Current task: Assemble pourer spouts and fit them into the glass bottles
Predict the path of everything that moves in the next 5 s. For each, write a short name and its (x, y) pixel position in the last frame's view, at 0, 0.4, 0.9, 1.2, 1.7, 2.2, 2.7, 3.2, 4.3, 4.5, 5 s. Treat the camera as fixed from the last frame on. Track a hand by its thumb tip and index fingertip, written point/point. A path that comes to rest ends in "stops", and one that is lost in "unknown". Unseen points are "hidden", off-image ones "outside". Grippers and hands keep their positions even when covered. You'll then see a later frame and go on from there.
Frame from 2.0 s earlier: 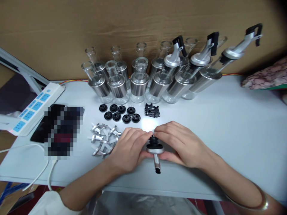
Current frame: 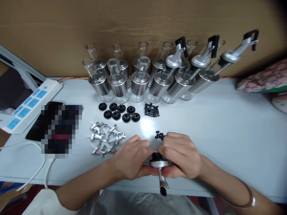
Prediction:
silver pourer spout with black stopper: (160, 165) (159, 156) (160, 151) (153, 142) (150, 138) (152, 139) (152, 137) (153, 138) (143, 140) stops
left hand: (161, 178)/(148, 161) (158, 173)/(149, 157) (159, 159)/(162, 141) (155, 154)/(152, 141) (153, 151)/(149, 135) (155, 153)/(155, 136) (150, 147)/(156, 136) (149, 147)/(156, 136) (147, 142)/(145, 135) (147, 141)/(145, 134) (149, 143)/(146, 132)
right hand: (166, 176)/(161, 161) (165, 155)/(162, 160) (161, 141)/(168, 156) (162, 142)/(157, 144) (156, 143)/(149, 138) (158, 143)/(152, 138) (154, 127)/(150, 113) (152, 124)/(147, 112) (155, 137)/(154, 132) (156, 134)/(156, 131) (155, 135)/(150, 131)

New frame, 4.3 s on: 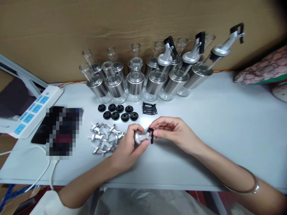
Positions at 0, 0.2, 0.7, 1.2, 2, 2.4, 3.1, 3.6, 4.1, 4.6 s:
left hand: (145, 140)/(143, 132) (146, 139)/(143, 132) (148, 140)/(144, 130) (153, 145)/(144, 130) (152, 146)/(141, 136) (152, 145)/(142, 135) (151, 145)/(141, 134) (154, 147)/(141, 135) (152, 146)/(141, 136) (152, 149)/(141, 137)
right hand: (151, 133)/(150, 129) (152, 131)/(152, 128) (151, 132)/(147, 129) (151, 132)/(147, 129) (151, 135)/(142, 131) (152, 135)/(145, 130) (152, 135)/(147, 132) (152, 135)/(146, 131) (150, 137)/(142, 130) (152, 135)/(141, 128)

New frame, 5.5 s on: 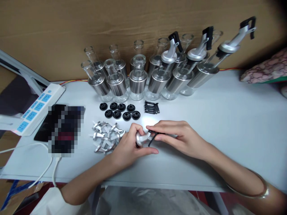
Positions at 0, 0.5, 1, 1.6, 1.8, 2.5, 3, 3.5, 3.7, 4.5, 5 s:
silver pourer spout with black stopper: (141, 139) (142, 140) (141, 139) (141, 139) (140, 139) (141, 140) (141, 139) (144, 142) (145, 143) (150, 136) (151, 137)
black flip lever: (152, 137) (152, 140) (151, 138) (151, 139) (150, 138) (149, 137) (150, 135) (154, 141) (156, 143) (148, 123) (148, 126)
left hand: (157, 150)/(140, 137) (159, 153)/(141, 138) (157, 150)/(140, 137) (155, 147)/(140, 136) (158, 151)/(140, 136) (151, 145)/(140, 137) (148, 141)/(140, 136) (149, 146)/(142, 136) (157, 153)/(144, 133) (154, 148)/(143, 136) (147, 137)/(145, 141)
right hand: (154, 138)/(143, 130) (153, 139)/(141, 132) (152, 136)/(140, 131) (152, 135)/(141, 131) (152, 135)/(141, 130) (151, 138)/(139, 131) (152, 135)/(141, 130) (153, 144)/(148, 139) (154, 147)/(152, 143) (155, 140)/(145, 131) (153, 136)/(144, 129)

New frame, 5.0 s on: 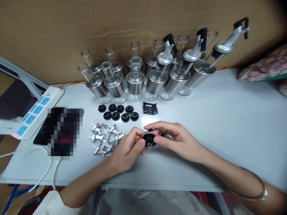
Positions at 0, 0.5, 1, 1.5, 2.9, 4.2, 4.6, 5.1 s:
silver pourer spout with black stopper: (149, 139) (149, 139) (149, 141) (150, 142) (163, 32) hidden hidden (151, 55)
black flip lever: (146, 127) (145, 130) (145, 132) (143, 131) outside hidden hidden hidden
glass bottle with steel sleeve: (135, 61) (135, 61) (135, 61) (135, 61) (130, 63) hidden (151, 153) hidden
left hand: (145, 139)/(144, 142) (149, 145)/(144, 144) (148, 150)/(143, 148) (149, 145)/(143, 150) (138, 73)/(138, 58) unknown
right hand: (151, 137)/(143, 130) (151, 141)/(141, 134) (154, 145)/(145, 141) (149, 158)/(145, 141) (165, 53)/(159, 41) unknown

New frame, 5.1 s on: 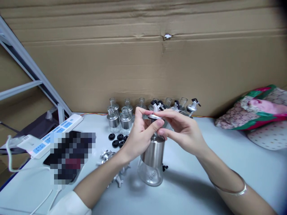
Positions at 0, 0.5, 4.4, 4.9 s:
silver pourer spout with black stopper: (154, 116) (146, 105) (144, 108) (144, 108)
black flip lever: (156, 104) (145, 94) (144, 102) (144, 102)
glass bottle with steel sleeve: (153, 152) (149, 130) (144, 114) (144, 114)
silver pourer spout: hidden hidden (155, 150) (153, 156)
left hand: (166, 119)/(150, 117) (154, 107)/(144, 105) outside (150, 163)/(155, 156)
right hand: (156, 129)/(154, 115) (160, 121)/(162, 101) (156, 147)/(154, 148) (153, 153)/(151, 154)

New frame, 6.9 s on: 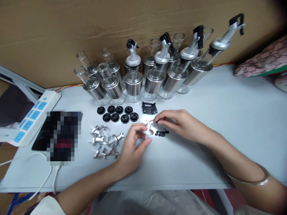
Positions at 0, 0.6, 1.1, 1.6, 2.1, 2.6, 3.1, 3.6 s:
silver pourer spout: (149, 129) (148, 128) (150, 129) (150, 130) (152, 133) (155, 137) (153, 134) (153, 130)
small black spout plug: (155, 121) (155, 120) (157, 120) (157, 121) (158, 124) (161, 127) (159, 126) (163, 122)
left hand: (149, 139)/(146, 130) (150, 138)/(145, 128) (151, 140)/(148, 129) (152, 140)/(150, 125) (155, 144)/(154, 128) (153, 147)/(161, 130) (151, 144)/(159, 126) (123, 120)/(128, 116)
right hand: (159, 121)/(153, 123) (158, 120)/(154, 120) (158, 121)/(152, 116) (159, 120)/(154, 115) (158, 122)/(154, 119) (159, 124)/(152, 128) (156, 127)/(151, 127) (159, 124)/(156, 126)

